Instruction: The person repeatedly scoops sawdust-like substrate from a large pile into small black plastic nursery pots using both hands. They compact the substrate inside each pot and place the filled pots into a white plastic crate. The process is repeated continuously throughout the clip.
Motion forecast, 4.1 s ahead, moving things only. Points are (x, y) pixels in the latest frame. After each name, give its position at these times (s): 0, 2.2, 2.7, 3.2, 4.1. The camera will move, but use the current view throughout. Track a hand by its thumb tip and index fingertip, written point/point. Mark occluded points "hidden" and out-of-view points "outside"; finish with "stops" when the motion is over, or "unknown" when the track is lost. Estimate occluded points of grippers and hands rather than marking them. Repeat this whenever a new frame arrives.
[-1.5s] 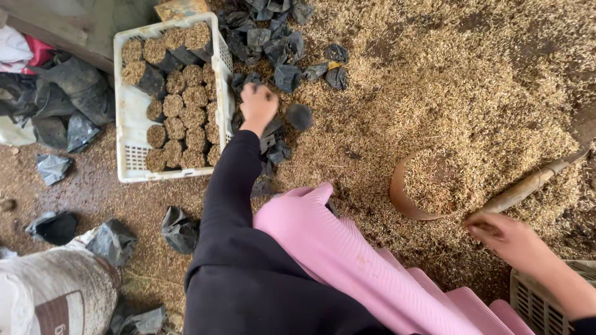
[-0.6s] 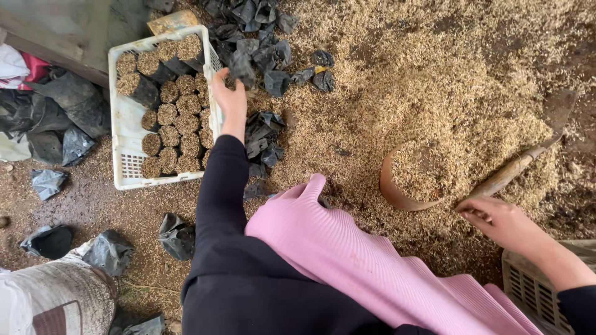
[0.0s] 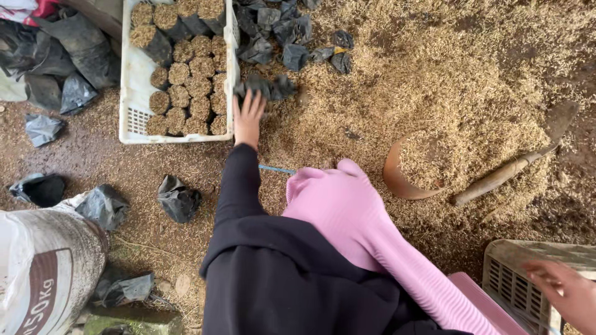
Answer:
light blue plastic packet: hidden hidden hidden outside (286, 63)
right hand: (527, 273)/(521, 262) (507, 234)/(506, 229) (522, 240)/(522, 235) (473, 148)/(471, 139) (351, 84)/(343, 95)

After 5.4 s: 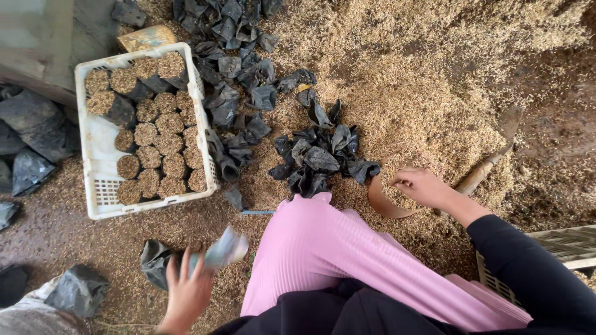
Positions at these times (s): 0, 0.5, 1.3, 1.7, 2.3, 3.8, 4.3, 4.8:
small black plastic nursery bag: hidden hidden (350, 125) (348, 125) (348, 122) (425, 170) (407, 157) (409, 155)
bunch of empty black nursery bags: (319, 154) (312, 153) (315, 147) (312, 116) stops
left hand: (209, 279)/(208, 267) (252, 226)/(247, 228) (322, 172)/(334, 151) (330, 123)/(340, 119) (343, 133)/(343, 122) (434, 149)/(422, 153) (417, 149)/(412, 148) (407, 146)/(392, 148)
right hand: (398, 186)/(393, 185) (335, 150)/(333, 129) (349, 156)/(344, 142) (429, 170)/(423, 164) (419, 197)/(411, 193) (423, 183)/(421, 181) (425, 165)/(430, 147) (426, 175)/(417, 170)

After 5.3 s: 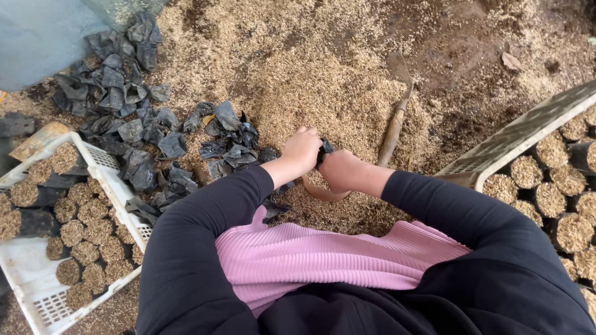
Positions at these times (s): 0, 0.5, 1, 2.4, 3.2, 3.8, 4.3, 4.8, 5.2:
small black plastic nursery bag: (324, 151) (294, 126) (308, 129) (324, 147) (334, 148) (329, 149) (330, 153) (337, 151) (335, 155)
left hand: (315, 153)/(317, 153) (282, 138)/(284, 133) (295, 134)/(304, 122) (312, 142)/(316, 140) (324, 151)/(326, 141) (320, 151)/(325, 140) (313, 155)/(326, 143) (324, 150)/(333, 135) (329, 148)/(329, 150)
right hand: (339, 178)/(337, 172) (334, 118)/(325, 117) (300, 126)/(298, 114) (340, 119)/(350, 113) (326, 122)/(328, 121) (344, 156)/(339, 160) (347, 103)/(372, 84) (346, 118)/(345, 116) (341, 144)/(337, 121)

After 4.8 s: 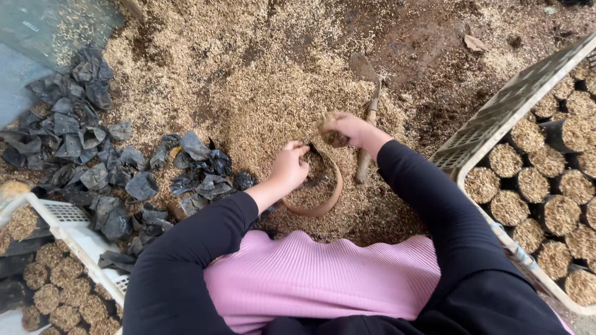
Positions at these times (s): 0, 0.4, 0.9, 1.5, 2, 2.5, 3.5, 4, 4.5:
terracotta-colored round pot: (312, 186) (312, 186) (312, 186) (312, 186) (308, 187) (319, 185) (319, 183) (340, 174) (340, 175)
small black plastic nursery bag: (315, 165) (314, 169) (300, 174) (305, 169) (303, 171) (318, 170) (317, 171) (340, 156) (343, 158)
left hand: (302, 165)/(309, 148) (308, 160)/(308, 163) (296, 172)/(298, 159) (296, 175)/(273, 143) (291, 180)/(277, 154) (308, 180)/(286, 154) (292, 167)/(285, 163) (311, 167)/(304, 161) (260, 222)/(270, 213)
right hand: (319, 129)/(318, 125) (317, 157)/(310, 134) (306, 182)/(303, 174) (343, 175)/(341, 170) (333, 169)/(333, 173) (342, 176)/(346, 160) (341, 178)/(348, 164) (366, 166)/(364, 145) (377, 135)/(367, 133)

